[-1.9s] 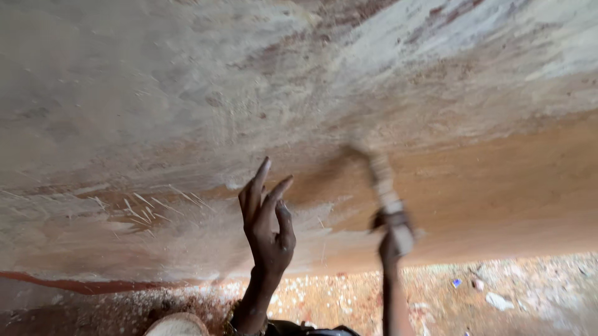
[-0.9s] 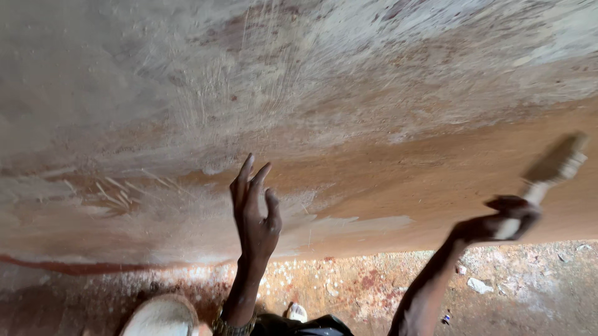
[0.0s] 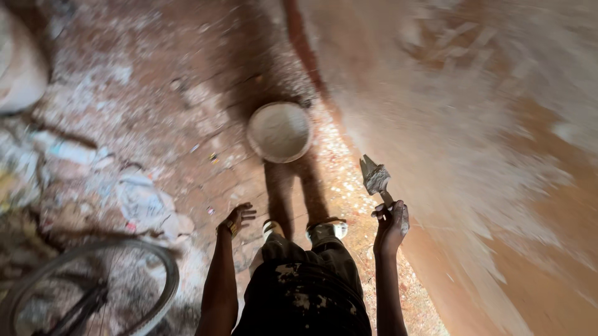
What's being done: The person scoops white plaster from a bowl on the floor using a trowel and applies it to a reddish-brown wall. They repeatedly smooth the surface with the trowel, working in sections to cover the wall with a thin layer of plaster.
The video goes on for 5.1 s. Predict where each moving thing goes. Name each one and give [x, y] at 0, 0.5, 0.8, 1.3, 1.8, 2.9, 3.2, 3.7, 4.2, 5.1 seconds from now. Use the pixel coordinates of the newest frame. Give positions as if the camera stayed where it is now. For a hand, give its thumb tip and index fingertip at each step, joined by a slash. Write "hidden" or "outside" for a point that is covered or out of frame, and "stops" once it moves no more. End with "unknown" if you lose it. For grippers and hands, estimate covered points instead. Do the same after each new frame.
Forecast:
plaster-coated brush (trowel-like tool): [379, 184] [315, 186] [298, 167] [279, 128] [270, 139] [365, 193] [425, 264] [535, 331] outside outside
left hand: [244, 210]/[241, 206] [219, 251]/[208, 256] [232, 193]/[216, 187] [265, 156]/[257, 144] [264, 155]/[260, 142] [348, 133]/[367, 121] [410, 200]/[440, 191] [540, 158]/[554, 202] outside outside
right hand: [401, 204]/[390, 208] [334, 197]/[327, 204] [302, 161]/[299, 164] [274, 126]/[275, 125] [269, 138]/[269, 139] [361, 232]/[350, 225] [407, 305]/[404, 289] outside outside outside

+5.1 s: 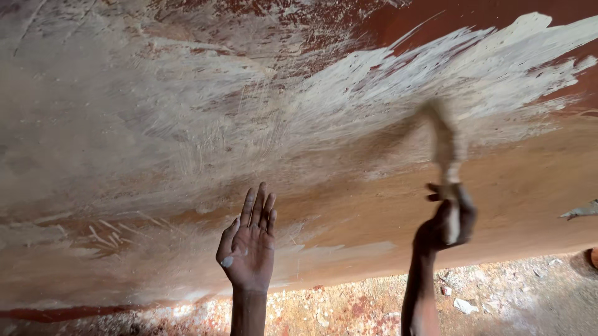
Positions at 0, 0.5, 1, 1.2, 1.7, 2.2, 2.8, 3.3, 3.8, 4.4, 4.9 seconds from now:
plaster-coated brush (trowel-like tool): [448, 159] [302, 190] [376, 165] [293, 188] [427, 149] [466, 173] [416, 179] [286, 213] [387, 183] [441, 186] [379, 182]
left hand: [234, 221]/[252, 189] [244, 225]/[252, 194] [245, 232]/[252, 200] [250, 233]/[257, 203] [258, 233]/[264, 204] [284, 216]/[289, 191] [286, 207]/[257, 179] [256, 233]/[240, 196] [258, 228]/[227, 196] [221, 220]/[217, 204] [219, 217]/[219, 202]
right hand: [451, 207]/[459, 189] [319, 221]/[323, 208] [382, 202]/[383, 186] [311, 218]/[312, 208] [425, 185]/[432, 171] [454, 205]/[462, 189] [416, 207]/[418, 193] [304, 245]/[303, 231] [380, 205]/[387, 194] [427, 220]/[430, 201] [382, 220]/[389, 204]

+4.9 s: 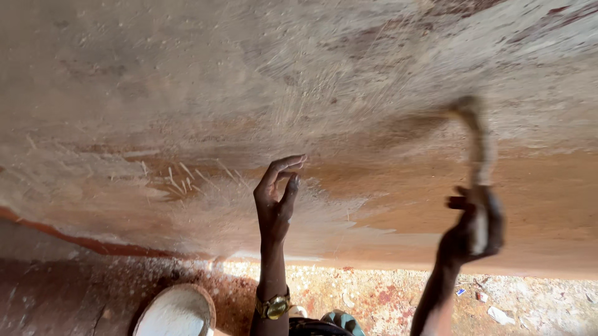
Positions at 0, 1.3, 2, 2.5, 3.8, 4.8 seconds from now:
plaster-coated brush (trowel-like tool): [481, 163] [502, 170] [560, 144] [371, 150] [370, 151] [411, 146]
left hand: [299, 175]/[300, 160] [288, 181]/[282, 152] [247, 181]/[236, 155] [207, 195]/[203, 158] [231, 192]/[231, 174] [295, 172]/[281, 144]
right hand: [479, 205]/[488, 189] [488, 209]/[477, 200] [508, 186]/[505, 176] [380, 184]/[381, 171] [381, 189]/[376, 182] [409, 187]/[403, 175]

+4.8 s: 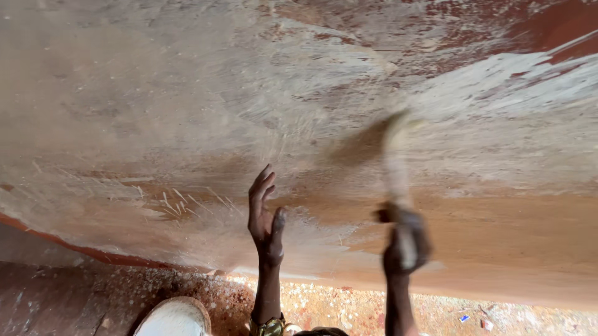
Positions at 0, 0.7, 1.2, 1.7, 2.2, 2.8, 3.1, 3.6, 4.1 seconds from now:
plaster-coated brush (trowel-like tool): [397, 182] [417, 200] [498, 208] [366, 209] [263, 208] [278, 194] [387, 202] [261, 207] [375, 208]
left hand: [280, 206]/[268, 177] [273, 221]/[278, 201] [276, 216]/[270, 186] [218, 207]/[225, 185] [190, 203]/[204, 185] [183, 212]/[190, 180] [181, 219]/[195, 190] [186, 216]/[200, 191] [216, 210]/[223, 188]
right hand: [394, 224]/[390, 210] [415, 240]/[413, 224] [477, 255]/[488, 237] [371, 250]/[366, 238] [274, 250]/[275, 237] [280, 239]/[279, 221] [381, 228]/[375, 220] [274, 249]/[274, 236] [368, 242]/[371, 227]

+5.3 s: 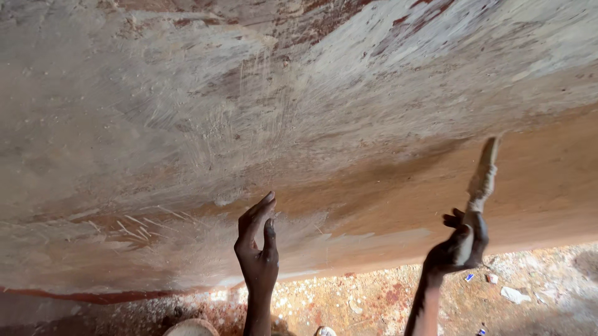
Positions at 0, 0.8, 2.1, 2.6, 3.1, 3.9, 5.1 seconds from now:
plaster-coated brush (trowel-like tool): [480, 189] [407, 183] outside outside outside outside outside
left hand: [271, 219]/[272, 201] [276, 222]/[277, 214] outside outside outside outside outside
right hand: [467, 231]/[475, 215] [409, 214]/[404, 202] outside outside outside outside outside

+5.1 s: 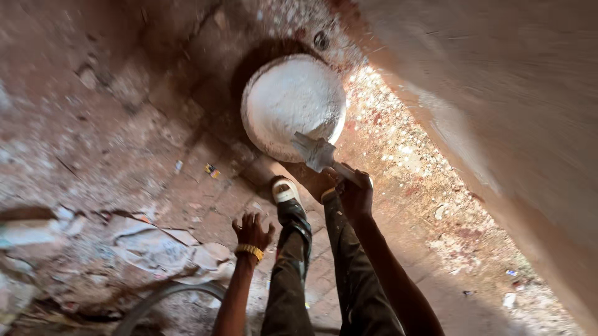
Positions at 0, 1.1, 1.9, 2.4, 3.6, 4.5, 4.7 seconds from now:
plaster-coated brush (trowel-like tool): [322, 156] outside outside outside outside outside outside
left hand: [274, 218]/[261, 211] [460, 214]/[431, 204] outside outside unknown
right hand: [358, 167]/[340, 161] outside outside outside outside outside outside

